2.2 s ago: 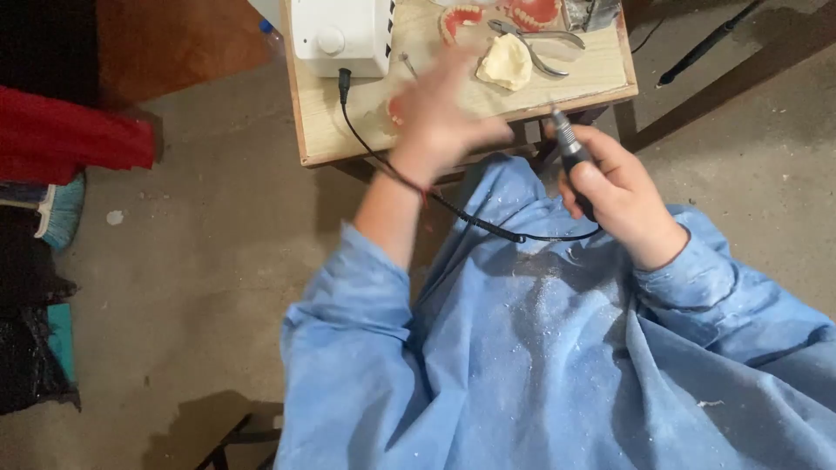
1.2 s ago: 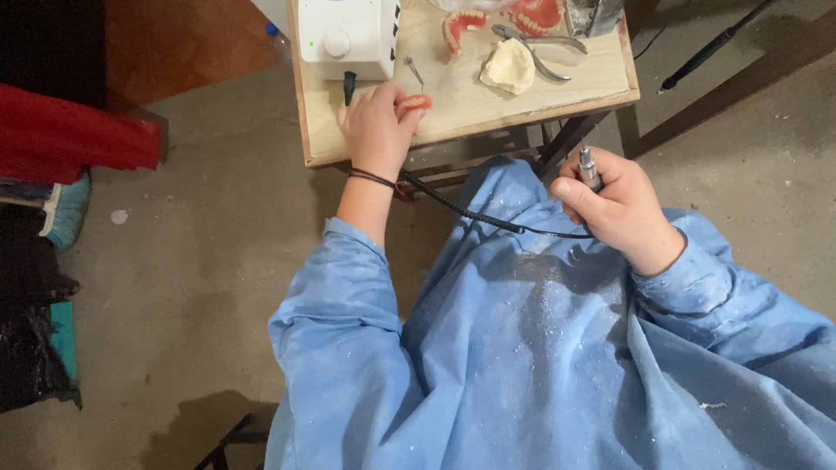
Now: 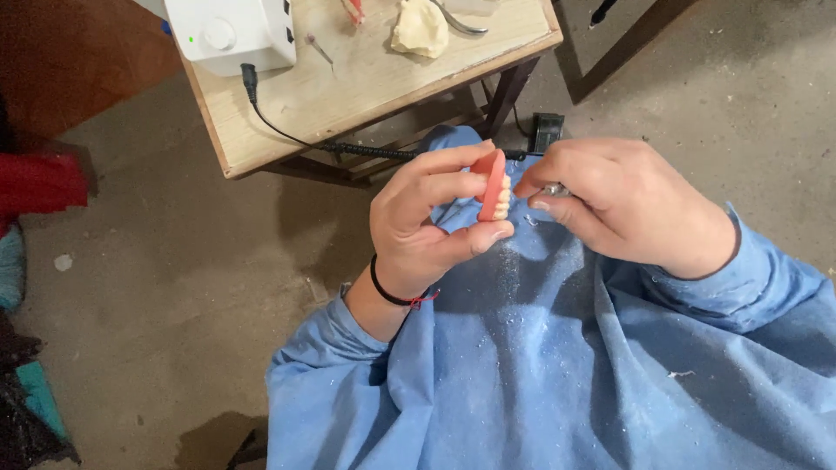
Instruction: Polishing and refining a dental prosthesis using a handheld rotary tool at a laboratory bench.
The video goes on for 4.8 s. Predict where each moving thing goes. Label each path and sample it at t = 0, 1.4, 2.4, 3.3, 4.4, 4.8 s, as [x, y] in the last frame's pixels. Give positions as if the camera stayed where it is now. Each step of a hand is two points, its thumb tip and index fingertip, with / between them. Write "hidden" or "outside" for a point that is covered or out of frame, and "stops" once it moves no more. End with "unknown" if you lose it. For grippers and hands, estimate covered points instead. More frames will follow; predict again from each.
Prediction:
pink denture with white teeth: [492, 187] [496, 188] [500, 185] [495, 181] [512, 205] [513, 203]
left hand: [514, 220]/[486, 185] [508, 220]/[495, 191] [511, 218]/[498, 186] [503, 206]/[495, 187] [512, 245]/[510, 201] [513, 243]/[511, 197]
right hand: [536, 195]/[528, 194] [514, 208]/[559, 195] [515, 209]/[562, 189] [510, 205]/[574, 188] [518, 225]/[553, 195] [516, 224]/[557, 194]

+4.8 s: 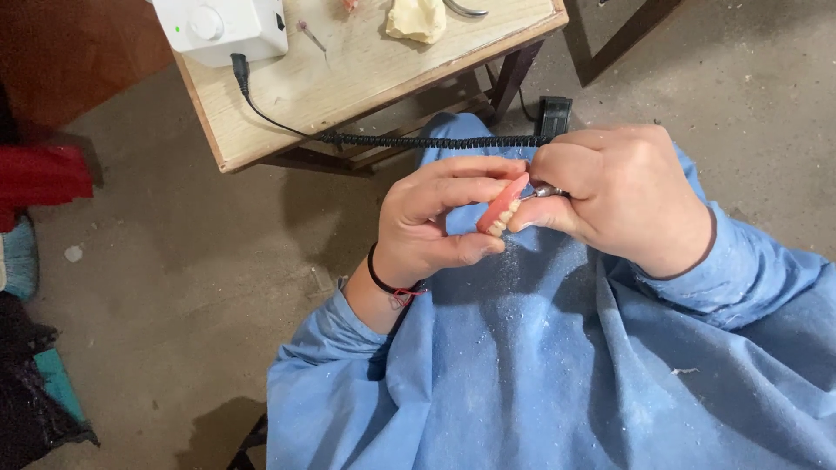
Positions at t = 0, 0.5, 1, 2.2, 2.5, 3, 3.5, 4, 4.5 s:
left hand: [507, 244]/[504, 196] [502, 243]/[505, 194] [507, 242]/[509, 195] [501, 239]/[502, 192] [503, 238]/[503, 190] [501, 237]/[496, 189] [506, 234]/[504, 189] [507, 236]/[506, 188] [506, 235]/[486, 169]
right hand: [511, 223]/[555, 189] [510, 223]/[556, 187] [515, 220]/[555, 189] [510, 215]/[545, 192] [514, 216]/[547, 193] [514, 214]/[537, 194] [515, 214]/[546, 191] [511, 211]/[557, 189] [516, 223]/[559, 194]

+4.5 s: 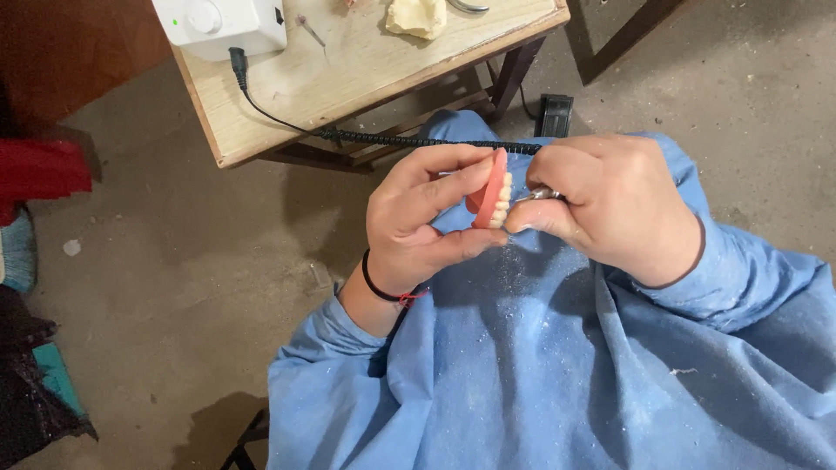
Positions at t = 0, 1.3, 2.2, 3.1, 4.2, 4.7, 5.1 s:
left hand: [503, 235]/[483, 169] [495, 215]/[487, 168] [497, 217]/[487, 171] [499, 217]/[489, 171] [494, 216]/[484, 173] [496, 222]/[486, 178] [499, 224]/[478, 167]
right hand: [514, 223]/[558, 195] [504, 209]/[571, 194] [506, 213]/[568, 197] [508, 211]/[571, 192] [507, 212]/[576, 191] [507, 216]/[568, 192] [507, 213]/[562, 189]

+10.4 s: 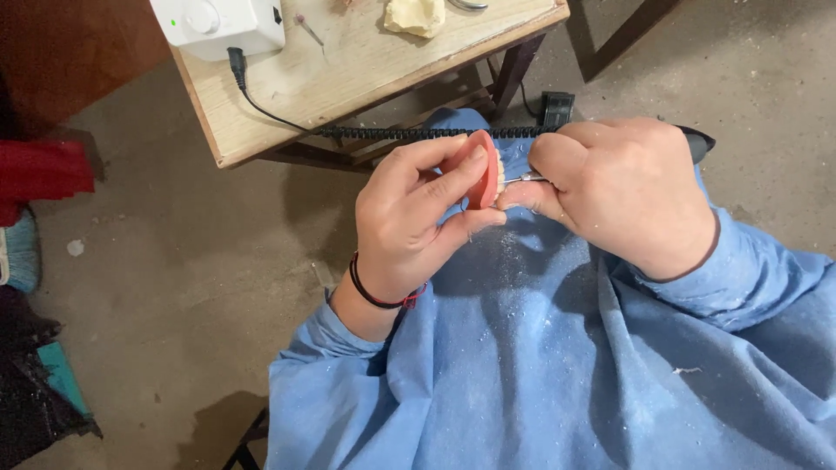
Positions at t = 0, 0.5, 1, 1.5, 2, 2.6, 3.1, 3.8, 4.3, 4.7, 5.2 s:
left hand: [498, 207]/[479, 157] [500, 218]/[482, 160] [505, 227]/[482, 165] [502, 220]/[479, 167] [499, 213]/[479, 160] [507, 230]/[484, 142] [504, 224]/[478, 155] [506, 222]/[484, 156] [499, 202]/[488, 152] [495, 206]/[487, 147] [474, 191]/[467, 175]
right hand: [503, 197]/[582, 186] [509, 208]/[582, 186] [512, 215]/[568, 188] [511, 210]/[573, 184] [506, 201]/[576, 187] [511, 209]/[569, 182] [507, 206]/[571, 184] [507, 209]/[570, 188] [506, 202]/[573, 184] [504, 202]/[576, 182] [496, 187]/[497, 160]

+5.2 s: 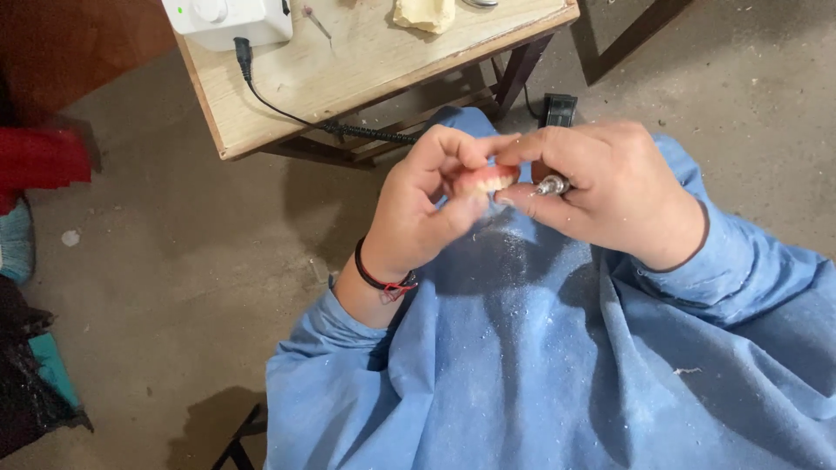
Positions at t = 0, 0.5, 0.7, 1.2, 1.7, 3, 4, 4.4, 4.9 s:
pink denture with white teeth: [486, 180] [478, 197] [481, 204] [482, 210] [479, 203] [482, 210] [478, 197] [479, 196] [480, 189]
corded rotary handpiece: [555, 185] [539, 183] [536, 193] [532, 200] [529, 196] [527, 204] [532, 197] [529, 195] [528, 188]
left hand: [485, 188]/[478, 171] [476, 190]/[503, 171] [478, 196]/[505, 182] [480, 202]/[502, 193] [475, 197]/[496, 184] [479, 201]/[500, 200] [478, 190]/[486, 194] [478, 188]/[488, 193] [479, 180]/[489, 180]
right hand: [505, 185]/[506, 158] [512, 211]/[546, 180] [506, 223]/[559, 189] [504, 229]/[560, 195] [507, 217]/[556, 192] [507, 228]/[547, 198] [505, 221]/[562, 197] [505, 219]/[560, 194] [501, 211]/[557, 193]

